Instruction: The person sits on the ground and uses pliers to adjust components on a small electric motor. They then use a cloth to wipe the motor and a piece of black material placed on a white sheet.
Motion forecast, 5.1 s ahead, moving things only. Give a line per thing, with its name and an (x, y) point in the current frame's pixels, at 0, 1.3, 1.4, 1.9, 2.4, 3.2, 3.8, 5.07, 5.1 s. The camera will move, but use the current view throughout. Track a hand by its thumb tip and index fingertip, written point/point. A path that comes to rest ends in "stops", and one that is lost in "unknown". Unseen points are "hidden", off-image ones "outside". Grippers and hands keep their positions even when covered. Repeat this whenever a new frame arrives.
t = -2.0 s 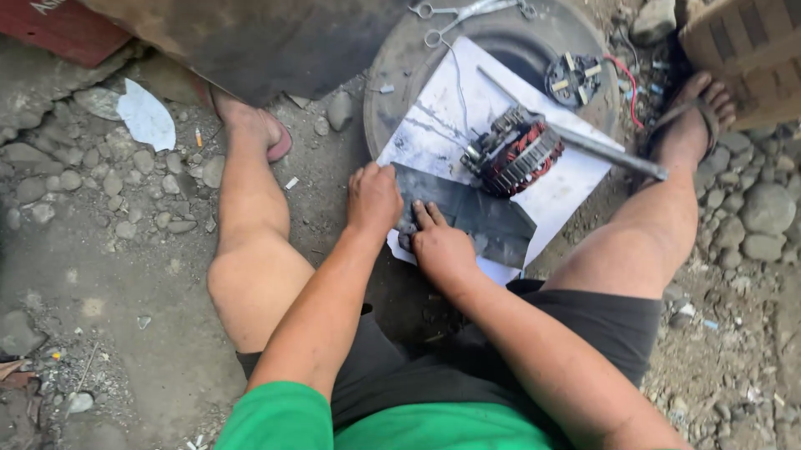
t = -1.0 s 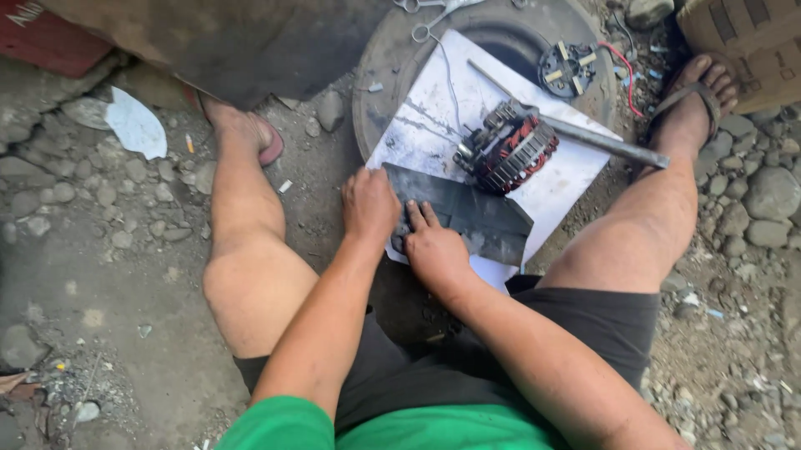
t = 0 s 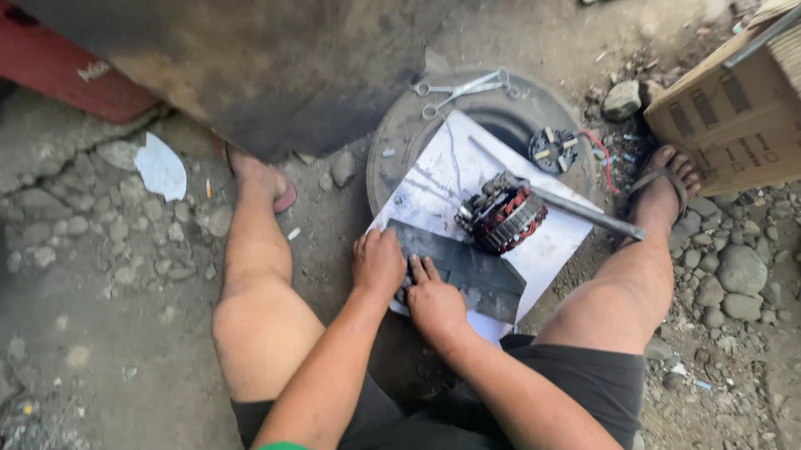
left hand: (394, 243)/(391, 246) (409, 240)/(398, 223) (405, 224)/(396, 212) (394, 220)/(390, 219) (405, 244)/(396, 231) (395, 244)/(390, 236) (396, 240)/(392, 233) (396, 228)/(392, 222) (395, 227)/(392, 221)
right hand: (416, 296)/(415, 294) (414, 286)/(410, 272) stops

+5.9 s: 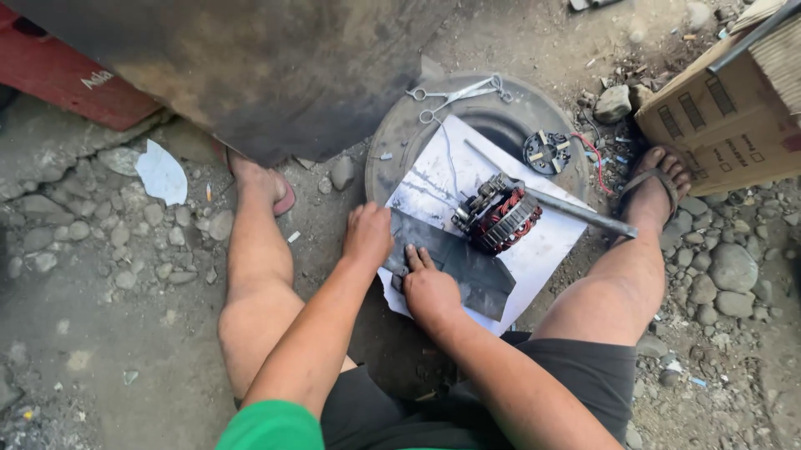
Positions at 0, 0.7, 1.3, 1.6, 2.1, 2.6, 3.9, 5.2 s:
dark sandpaper sheet: (451, 262) (450, 262) (451, 262) (453, 262) (452, 265) (445, 263) (418, 245) (415, 245)
left hand: (388, 232)/(383, 224) (385, 232)/(383, 232) (387, 231)/(386, 229) (388, 234)/(384, 231) (391, 211)/(387, 212) (385, 253)/(378, 250) (409, 257)/(405, 260) (406, 256)/(405, 251)
right hand: (414, 283)/(413, 279) (414, 284)/(414, 278) (413, 284)/(411, 276) (413, 285)/(414, 277) (417, 285)/(415, 280) (427, 298)/(422, 291) (428, 302)/(424, 297) (422, 303)/(415, 287)

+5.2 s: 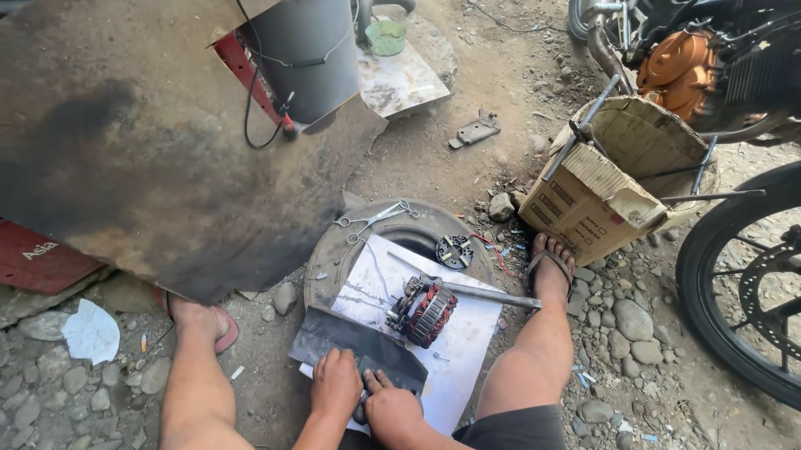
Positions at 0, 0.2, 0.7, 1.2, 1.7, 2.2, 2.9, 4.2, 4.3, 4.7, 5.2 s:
left hand: (352, 367)/(350, 363) (352, 361)/(352, 356) (354, 367)/(348, 369) (354, 373)/(348, 377) (355, 367)/(348, 372) (355, 361)/(351, 363) (353, 376)/(348, 377) (350, 362)/(347, 361) (353, 373)/(350, 372) (354, 365)/(348, 365) (337, 363)/(333, 360)
right hand: (375, 413)/(366, 398) (372, 396)/(369, 373) (376, 409)/(373, 405) stops

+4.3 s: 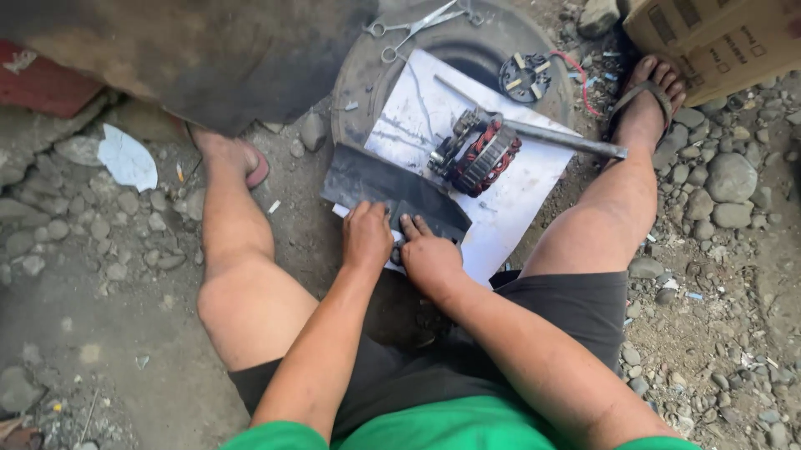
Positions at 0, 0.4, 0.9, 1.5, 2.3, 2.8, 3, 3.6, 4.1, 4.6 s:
left hand: (387, 216)/(384, 215) (388, 208)/(382, 208) (370, 204)/(366, 201) (386, 215)/(381, 220) (388, 218)/(382, 220) (389, 217)/(381, 220) (387, 210)/(378, 213) (387, 219)/(380, 222) (386, 209)/(380, 209) (386, 207)/(379, 207)

